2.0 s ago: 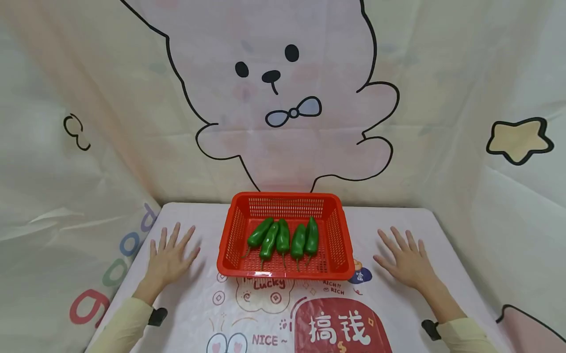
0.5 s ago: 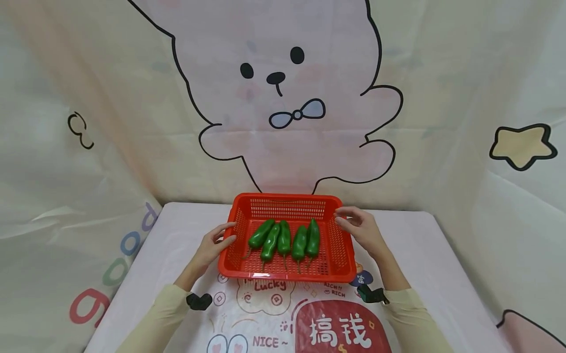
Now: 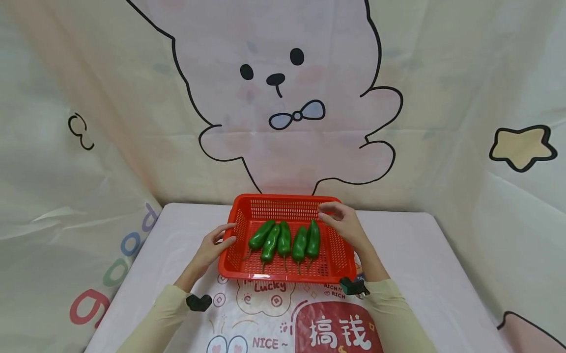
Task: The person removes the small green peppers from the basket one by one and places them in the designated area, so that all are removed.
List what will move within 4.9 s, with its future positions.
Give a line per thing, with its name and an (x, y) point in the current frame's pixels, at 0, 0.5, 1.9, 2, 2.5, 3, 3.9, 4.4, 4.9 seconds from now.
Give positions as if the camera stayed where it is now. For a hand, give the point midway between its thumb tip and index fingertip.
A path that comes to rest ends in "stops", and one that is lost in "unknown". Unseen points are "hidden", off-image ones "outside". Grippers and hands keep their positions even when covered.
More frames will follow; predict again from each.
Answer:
small green pepper: (313, 241) (313, 241) (313, 241) (313, 241) (313, 241) (312, 243) (309, 240) (302, 232) (298, 227)
right hand: (324, 213) (312, 210) (311, 218) (311, 219) (310, 220) (311, 226) (307, 223) (305, 213) (303, 209)

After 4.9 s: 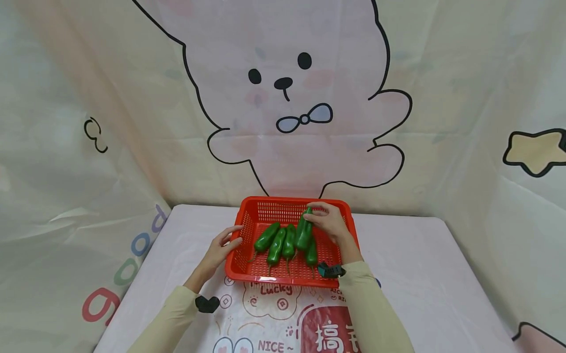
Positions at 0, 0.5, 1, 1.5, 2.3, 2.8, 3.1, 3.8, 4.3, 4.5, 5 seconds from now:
small green pepper: (304, 230) (302, 226) (302, 222) (310, 229) (336, 229) (358, 228) (374, 227) (377, 233) (373, 238) stops
right hand: (310, 212) (310, 206) (313, 202) (316, 207) (344, 207) (366, 207) (383, 206) (382, 215) (374, 220) stops

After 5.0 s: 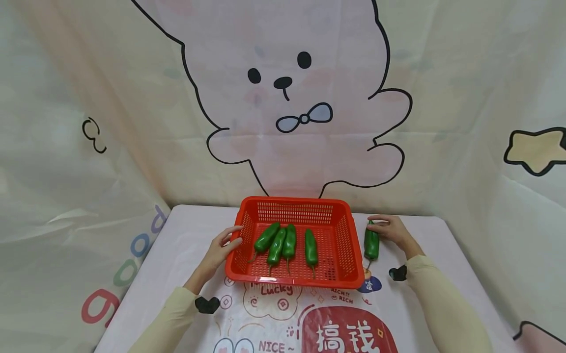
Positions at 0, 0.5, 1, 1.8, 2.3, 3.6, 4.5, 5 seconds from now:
right hand: (373, 224) (374, 224) (381, 221) (386, 220) (374, 208) (325, 203) (313, 218) (310, 226)

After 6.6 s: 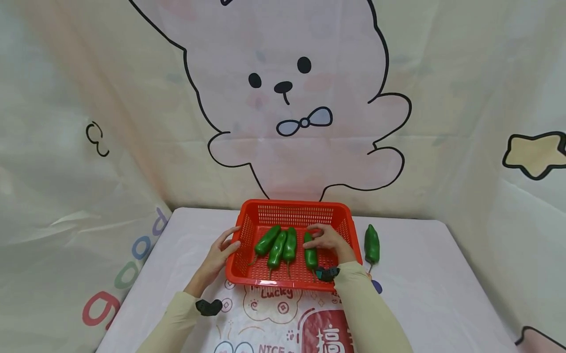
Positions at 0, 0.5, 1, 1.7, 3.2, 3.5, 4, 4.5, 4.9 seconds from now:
small green pepper: (310, 252) (309, 252) (308, 252) (308, 250) (308, 225) (311, 225) (315, 225) (321, 225) (336, 228)
right hand: (309, 239) (309, 240) (307, 240) (306, 240) (312, 212) (316, 211) (320, 210) (329, 209) (344, 213)

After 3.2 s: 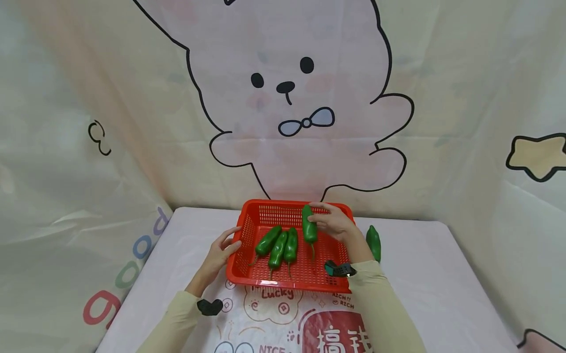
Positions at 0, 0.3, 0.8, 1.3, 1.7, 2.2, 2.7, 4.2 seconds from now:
small green pepper: (310, 226) (312, 226) (316, 225) (322, 226) (337, 229) (357, 231) (371, 236) (398, 242)
right hand: (314, 212) (317, 212) (321, 210) (330, 210) (346, 214) (366, 217) (382, 222) (407, 231)

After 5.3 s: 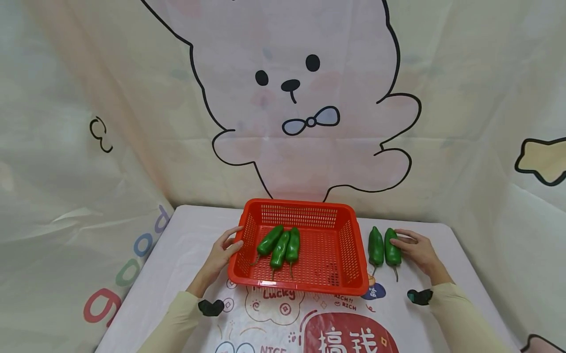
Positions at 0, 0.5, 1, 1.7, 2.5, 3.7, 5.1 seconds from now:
right hand: (398, 236) (396, 236) (398, 234) (403, 222) (379, 212) (333, 204) (310, 222)

